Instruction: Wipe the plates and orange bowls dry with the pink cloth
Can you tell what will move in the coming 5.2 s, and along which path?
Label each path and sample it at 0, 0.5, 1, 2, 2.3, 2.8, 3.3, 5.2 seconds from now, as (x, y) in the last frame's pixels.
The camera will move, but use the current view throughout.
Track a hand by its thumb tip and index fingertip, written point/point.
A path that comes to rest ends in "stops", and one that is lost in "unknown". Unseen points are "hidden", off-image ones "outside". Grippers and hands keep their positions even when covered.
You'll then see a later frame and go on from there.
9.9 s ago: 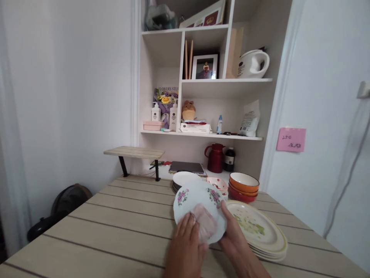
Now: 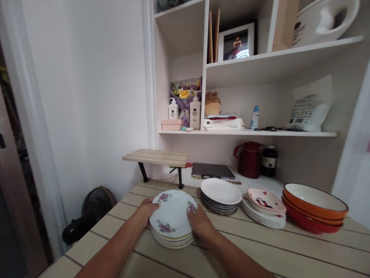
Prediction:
white plate with purple flowers: (173, 212) (162, 202) (167, 203) (160, 203) stops
stack of large cream plates: (173, 240) (161, 225) (165, 227) stops
plain white plate: (221, 191) (221, 191) (221, 191) (218, 191) (216, 187) (191, 191) (166, 211) (163, 203)
right hand: (187, 210)/(189, 207) (178, 206)/(182, 205) (189, 213)/(187, 214) (227, 203)/(225, 207) (222, 194)/(221, 200) (197, 193)/(195, 198) (171, 222)/(170, 225) unknown

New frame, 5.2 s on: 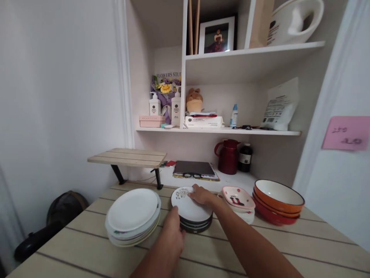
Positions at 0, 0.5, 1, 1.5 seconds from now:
stack of dark-rimmed patterned plates: hidden outside outside (191, 267)

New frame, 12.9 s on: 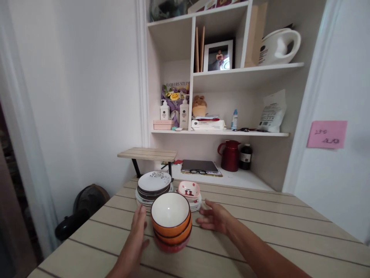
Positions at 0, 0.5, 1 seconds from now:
left hand: (143, 206)/(142, 203) (153, 204)/(153, 198) (147, 204)/(155, 198)
right hand: (204, 200)/(202, 204) (191, 201)/(190, 203) (187, 213)/(178, 212)

